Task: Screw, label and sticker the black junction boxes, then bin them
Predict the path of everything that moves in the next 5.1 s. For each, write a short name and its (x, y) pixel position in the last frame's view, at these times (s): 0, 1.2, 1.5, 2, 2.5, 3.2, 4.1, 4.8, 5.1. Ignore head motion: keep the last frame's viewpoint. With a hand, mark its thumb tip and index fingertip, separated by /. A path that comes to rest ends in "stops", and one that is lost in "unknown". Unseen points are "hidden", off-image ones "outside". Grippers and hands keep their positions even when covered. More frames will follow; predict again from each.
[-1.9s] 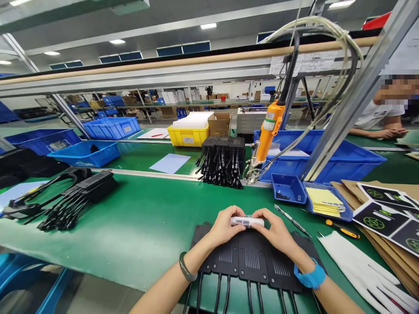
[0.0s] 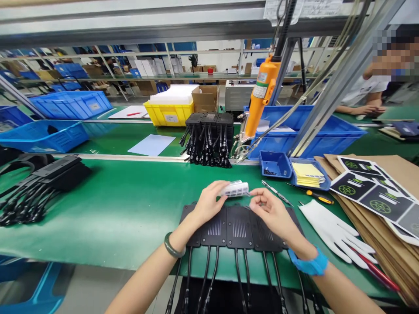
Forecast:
curled white label sheet: (236, 189) (230, 191) (230, 191) (230, 191) (230, 191) (230, 191) (230, 191) (233, 197) (234, 198)
small white label: hidden (270, 229) (270, 230) (294, 227) (300, 242) (298, 243) (269, 249) stops
left hand: (226, 198)/(232, 186) (275, 308)/(268, 251) (278, 305)/(272, 251) (284, 299)/(271, 248) (302, 289)/(292, 242) (304, 297)/(295, 244) (247, 221)/(247, 204) (229, 200)/(231, 196) (229, 200)/(232, 197)
right hand: (250, 204)/(249, 197) (272, 240)/(271, 232) (273, 240)/(272, 232) (296, 229)/(294, 230) (300, 236)/(301, 246) (298, 237)/(300, 247) (302, 233)/(298, 229) (242, 195)/(241, 198) (243, 197)/(241, 197)

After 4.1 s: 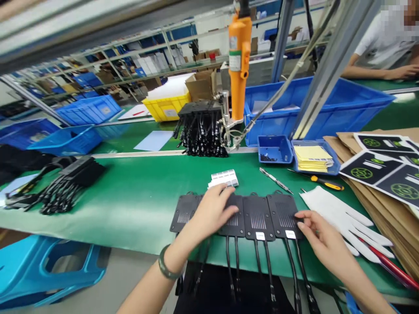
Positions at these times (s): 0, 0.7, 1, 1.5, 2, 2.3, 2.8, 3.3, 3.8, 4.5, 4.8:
curled white label sheet: (224, 180) (226, 186) (228, 187) (226, 187) (226, 186) stops
small white label: hidden hidden hidden hidden hidden hidden hidden (226, 216) (227, 233) stops
left hand: (236, 209)/(237, 192) (219, 189)/(221, 184) (219, 189)/(222, 186) (220, 189)/(223, 186) (220, 189)/(223, 186) (221, 190)/(224, 187) (221, 188)/(224, 188) (215, 199)/(217, 191) (235, 270)/(226, 235) (237, 277)/(227, 235) (237, 277)/(227, 234)
right hand: (297, 221)/(294, 218) (232, 183)/(232, 187) (233, 185)/(232, 185) (230, 189)/(227, 186) (231, 186)/(227, 180) (230, 187)/(225, 183) (229, 191)/(223, 190) (231, 208)/(228, 200) (232, 225)/(231, 215) stops

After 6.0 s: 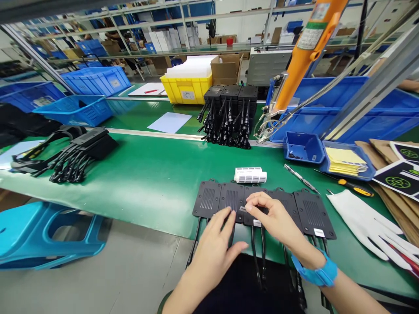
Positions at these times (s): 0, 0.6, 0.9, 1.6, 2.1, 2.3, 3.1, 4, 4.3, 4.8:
small white label: (243, 208) (230, 218) stops
small white label: hidden hidden hidden hidden hidden hidden hidden (247, 170) (230, 187) (206, 215)
left hand: (246, 243)/(238, 215) (228, 243)/(225, 218) (230, 247)/(226, 219) (228, 239)/(228, 221) (237, 185)/(240, 177) (242, 175)/(245, 172) (243, 170)/(242, 174) (244, 170)/(243, 175) (228, 167)/(230, 160) (197, 238)/(196, 217)
right hand: (247, 206)/(247, 212) (232, 212)/(233, 219) (232, 212)/(233, 218) (234, 218)/(228, 211) (252, 176)/(249, 169) (251, 172)/(248, 170) (253, 171)/(251, 171) (252, 171)/(251, 176) (234, 185)/(234, 190) (207, 209)/(208, 216)

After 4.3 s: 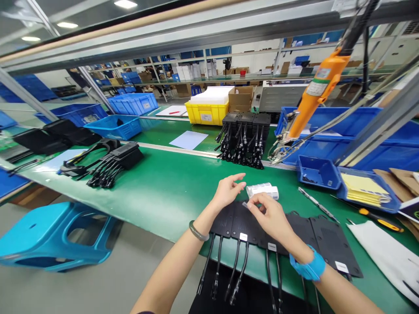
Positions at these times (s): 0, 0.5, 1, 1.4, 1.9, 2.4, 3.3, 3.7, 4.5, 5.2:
curled white label sheet: (263, 192) (263, 192) (263, 192) (263, 192) (263, 192) (258, 181) (268, 177) stops
black junction box: (268, 235) (268, 235) (268, 235) (268, 235) (268, 235) (268, 235) (268, 235) (268, 235) (277, 230) (278, 230)
small white label: (245, 205) (220, 231) (219, 231) (218, 232) (218, 232) (216, 231) (218, 229) (218, 229) (218, 229) hidden
left hand: (243, 185)/(245, 178) (212, 253)/(212, 232) (218, 267)/(212, 233) (222, 271)/(217, 234) (223, 263)/(217, 234) (228, 259)/(219, 228) (226, 263)/(226, 231) (310, 276)/(302, 215) (294, 267)/(299, 205) (264, 253)/(278, 198)
right hand: (250, 203)/(249, 208) (222, 225)/(222, 232) (221, 225)/(221, 232) (221, 225)/(221, 232) (229, 216)/(227, 214) (263, 187)/(260, 178) (303, 265)/(315, 237) (331, 271)/(330, 257) (353, 278)/(345, 260) (369, 281)/(357, 269)

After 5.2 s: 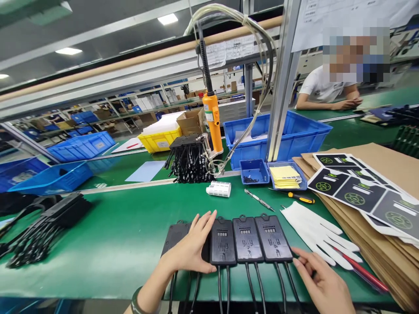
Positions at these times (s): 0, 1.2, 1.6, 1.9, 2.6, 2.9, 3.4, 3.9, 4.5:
white glove: (314, 230) (314, 230) (314, 230) (303, 218) (250, 232) (216, 268) (238, 232) (186, 258) (204, 218)
black junction box: (174, 239) (167, 248) (176, 247) stops
left hand: (213, 271)/(215, 211) (160, 264)/(164, 223) (184, 269)/(171, 231) (170, 254)/(168, 233) (170, 253)/(171, 235) (158, 249)/(165, 235) (163, 252)/(165, 233) (159, 264)/(166, 252) (194, 283)/(191, 256)
right hand: (294, 260)/(291, 252) (292, 263)/(292, 250) (286, 251)/(284, 243) (308, 226)/(307, 226) (227, 251)/(222, 226) (217, 266)/(196, 239) (215, 266)/(216, 223) (176, 283)/(154, 287) (198, 220)/(190, 223)

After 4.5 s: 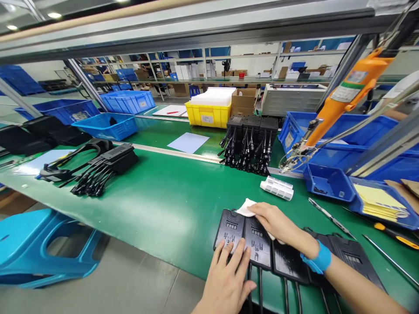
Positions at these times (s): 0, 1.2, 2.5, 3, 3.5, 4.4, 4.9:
white glove: (252, 211) (232, 204) hidden hidden (404, 295) (363, 280) (315, 248)
left hand: (258, 283)/(252, 251) (259, 284)/(250, 250) (231, 212)/(223, 214) (226, 208)/(220, 216) (227, 245)/(224, 217) (216, 237)/(211, 216) (221, 224)/(223, 211)
right hand: (257, 214)/(245, 212) (234, 210)/(221, 208) unknown

